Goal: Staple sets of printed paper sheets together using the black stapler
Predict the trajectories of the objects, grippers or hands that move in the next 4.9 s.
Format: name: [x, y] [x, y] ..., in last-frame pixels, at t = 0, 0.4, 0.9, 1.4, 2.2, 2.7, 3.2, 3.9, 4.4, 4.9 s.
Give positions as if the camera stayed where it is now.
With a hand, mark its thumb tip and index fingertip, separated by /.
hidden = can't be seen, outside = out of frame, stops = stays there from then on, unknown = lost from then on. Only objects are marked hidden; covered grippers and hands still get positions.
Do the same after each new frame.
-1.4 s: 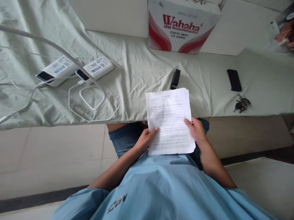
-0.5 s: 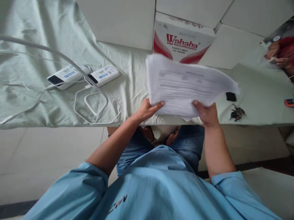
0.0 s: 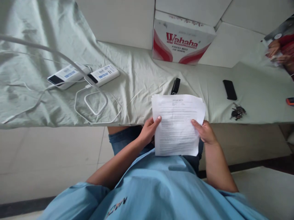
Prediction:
stack of printed paper sheets: [177, 125] [181, 128] [177, 126] [173, 124] [171, 124] [172, 125] [173, 124] [175, 125] [175, 125] [175, 128]
left hand: [163, 116]/[166, 121] [171, 118]/[172, 121] [173, 114]/[173, 116] [173, 114]/[171, 116] [170, 111]/[166, 116] [170, 110]/[164, 118] [165, 108]/[164, 120] [163, 105]/[164, 108] [163, 116]/[163, 120] [163, 123]/[164, 130]
right hand: [191, 120]/[187, 118] [198, 116]/[193, 114] [185, 97]/[180, 88] [169, 97]/[166, 98] [168, 97]/[166, 99] [166, 98]/[164, 100] [178, 100]/[177, 103] [187, 101]/[189, 107] [191, 102]/[191, 109] [191, 105]/[191, 112]

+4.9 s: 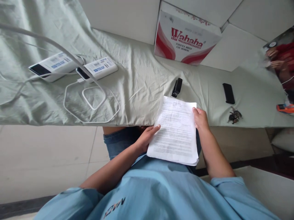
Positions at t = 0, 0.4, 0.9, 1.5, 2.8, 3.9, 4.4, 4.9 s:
stack of printed paper sheets: [175, 130] [173, 131] [176, 132] [177, 133] [160, 132] [165, 129] stops
left hand: [163, 125]/[163, 131] [165, 129]/[163, 136] [166, 128]/[165, 133] [166, 129]/[167, 133] [150, 137]/[149, 139] [156, 131]/[155, 132] [155, 130]/[154, 132] [153, 126]/[154, 130]
right hand: [191, 106]/[191, 113] [193, 98]/[194, 98] [172, 77]/[176, 75] [170, 83]/[173, 79] [197, 121]/[191, 124] unknown

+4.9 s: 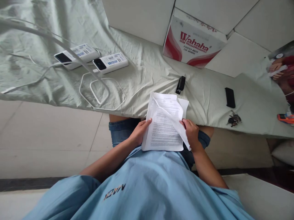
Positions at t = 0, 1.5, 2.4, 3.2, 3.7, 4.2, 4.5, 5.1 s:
stack of printed paper sheets: [165, 122] [171, 122] [169, 121] stops
right hand: [181, 122]/[179, 123] [188, 126]/[187, 128] [184, 122]/[184, 126] [183, 122]/[184, 123] stops

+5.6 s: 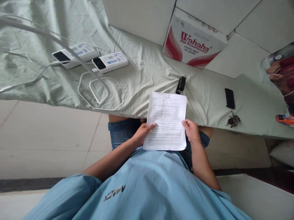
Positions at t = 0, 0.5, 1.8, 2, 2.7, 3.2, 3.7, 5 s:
stack of printed paper sheets: [166, 121] [167, 120] [184, 104] [189, 96] [182, 121] [186, 125] [182, 120] [180, 117]
right hand: [181, 121]/[181, 125] [193, 136]/[182, 133] [200, 116]/[199, 112] [200, 110]/[200, 106] [194, 120]/[194, 105] [193, 103]/[192, 106] [189, 103]/[191, 104] [174, 76]/[175, 72]

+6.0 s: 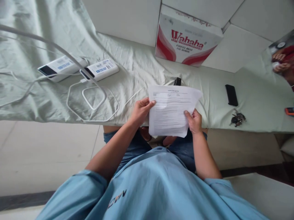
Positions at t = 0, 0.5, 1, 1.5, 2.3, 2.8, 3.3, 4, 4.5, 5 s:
stack of printed paper sheets: [171, 111] [171, 112] [172, 114] [176, 119] [170, 116] [171, 115] [170, 113] [169, 115] [168, 115] [165, 124]
left hand: [158, 102]/[158, 103] [161, 105]/[160, 108] [151, 93]/[156, 99] [156, 98]/[161, 101] [153, 95]/[161, 101] [157, 99]/[162, 98] [155, 97]/[160, 97] [154, 96]/[159, 100] [156, 99]/[160, 101] [159, 113]/[161, 113]
right hand: [185, 111]/[184, 108] [187, 110]/[189, 107] [192, 109]/[191, 107] unknown

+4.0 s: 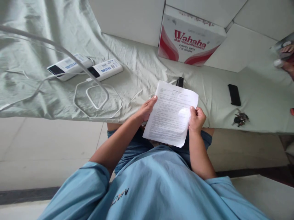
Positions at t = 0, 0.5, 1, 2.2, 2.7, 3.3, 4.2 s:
stack of printed paper sheets: [171, 114] [171, 114] [167, 123] [179, 128] [181, 122] stops
left hand: [157, 95]/[162, 99] [159, 98]/[163, 100] [162, 111]/[164, 111] [168, 129]/[169, 134] [171, 127]/[171, 134] stops
right hand: [192, 107]/[191, 111] [190, 107]/[189, 111] [176, 97]/[171, 91] [183, 99]/[183, 103] [183, 94]/[184, 98] stops

